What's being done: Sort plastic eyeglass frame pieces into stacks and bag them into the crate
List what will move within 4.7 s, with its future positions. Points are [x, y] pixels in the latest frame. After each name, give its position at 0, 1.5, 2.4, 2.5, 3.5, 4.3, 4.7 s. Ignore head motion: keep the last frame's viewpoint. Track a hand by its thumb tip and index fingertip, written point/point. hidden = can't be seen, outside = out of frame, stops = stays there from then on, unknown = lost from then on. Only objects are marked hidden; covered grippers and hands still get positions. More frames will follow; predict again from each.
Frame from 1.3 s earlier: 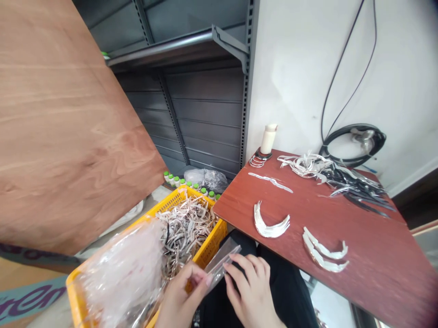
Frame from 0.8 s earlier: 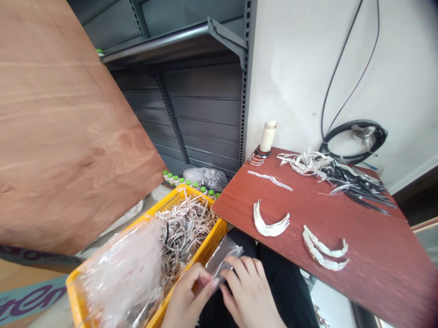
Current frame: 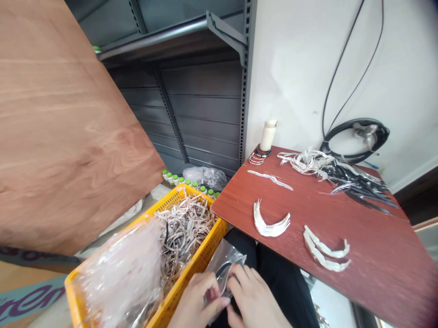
clear plastic bag: [224, 262] [231, 257] [228, 251] [229, 250] [229, 250] [224, 252] [222, 250]
stack of white eyeglass frame pieces: [270, 229] [270, 229] [264, 227] [263, 227] [260, 228] [256, 230] [239, 292]
left hand: [227, 296]/[215, 303] [228, 284]/[228, 286] [222, 283]/[232, 280] [223, 283]/[233, 279] [224, 281]/[235, 269] [224, 277]/[228, 258] [222, 278]/[226, 259]
right hand: [231, 299]/[226, 289] [243, 291]/[234, 296] [266, 235]/[265, 232] [267, 235]/[265, 233] [261, 233]/[260, 231] [261, 238]/[258, 236] [243, 301]/[245, 301]

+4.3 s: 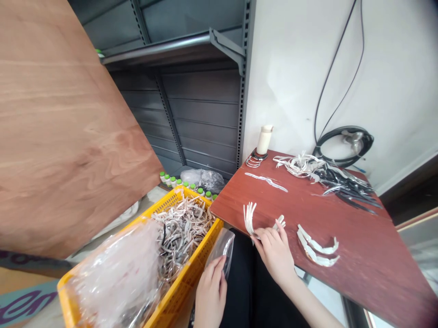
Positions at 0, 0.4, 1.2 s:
stack of white eyeglass frame pieces: [253, 230] [236, 290] [241, 281]
left hand: [221, 275]/[226, 257] [219, 277]/[223, 258] [218, 291]/[231, 265]
right hand: [257, 237]/[255, 235] [239, 298]/[242, 297] [251, 278]/[253, 279]

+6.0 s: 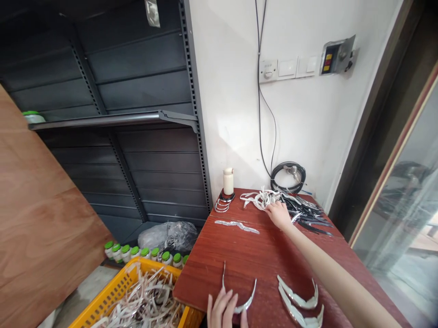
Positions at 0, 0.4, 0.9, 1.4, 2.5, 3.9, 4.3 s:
white eyeglass frame piece: hidden [260, 215] [236, 285] [234, 281] hidden hidden hidden
white eyeglass frame piece: hidden hidden [262, 229] [262, 229] [263, 219] [298, 278] [298, 278]
white eyeglass frame piece: hidden hidden hidden hidden hidden [289, 213] [287, 252]
left hand: [236, 304]/[236, 297] [238, 309]/[242, 300] [238, 313]/[237, 298] [238, 312]/[237, 297] [238, 311]/[241, 298] stops
right hand: [267, 210]/[266, 213] [262, 210]/[264, 208] [241, 276]/[238, 266] [244, 282]/[243, 280] [266, 227]/[264, 227] [290, 206]/[288, 205] [300, 246]/[295, 240]

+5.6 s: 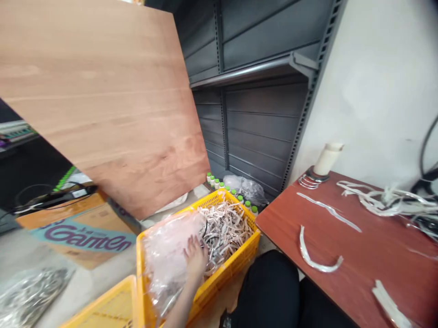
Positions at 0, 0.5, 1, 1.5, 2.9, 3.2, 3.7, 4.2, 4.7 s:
thick stack of white eyeglass frame pieces: [391, 308] [391, 308] [391, 308] [391, 308] [409, 322] [406, 318] [404, 317] [396, 325] [288, 323]
clear plastic bag: hidden [173, 251] [251, 279] [263, 283] [269, 275] [268, 274] [268, 273] [269, 276] [269, 280]
left hand: [203, 245]/[197, 237] [190, 251]/[185, 251] [256, 300]/[251, 308] [280, 325]/[288, 325] [269, 310]/[278, 299] [270, 309]/[278, 299] [269, 308]/[277, 298] [270, 310]/[279, 300] [268, 323]/[283, 301]

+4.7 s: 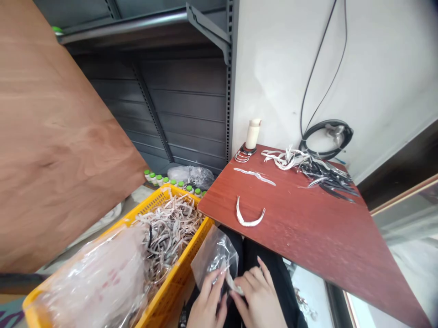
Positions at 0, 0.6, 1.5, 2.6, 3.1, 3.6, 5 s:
thick stack of white eyeglass frame pieces: [233, 284] [231, 283] [106, 326] hidden hidden hidden hidden
clear plastic bag: [216, 258] [209, 265] [86, 311] hidden hidden hidden hidden
white eyeglass frame piece: hidden hidden hidden hidden hidden [284, 163] [253, 188]
right hand: [236, 287]/[235, 291] [241, 270]/[240, 262] [232, 281]/[233, 267] [258, 255]/[254, 241] [292, 174]/[290, 172] [284, 170]/[284, 170] [255, 187]/[251, 190]

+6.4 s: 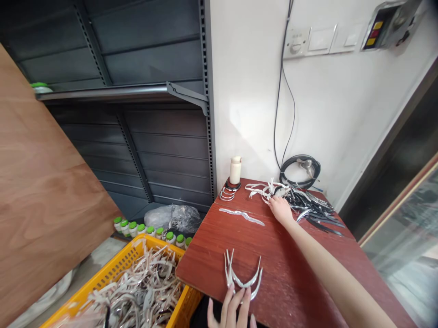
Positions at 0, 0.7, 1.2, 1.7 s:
white eyeglass frame piece: [244, 283] [244, 283] [234, 285] [240, 269]
white eyeglass frame piece: [268, 198] [236, 266] [237, 272] [242, 262]
left hand: [249, 307]/[248, 289] [246, 314]/[250, 292] stops
right hand: [271, 203]/[270, 204] [241, 273]/[240, 275] [237, 283]/[238, 279] [247, 269]/[242, 272]

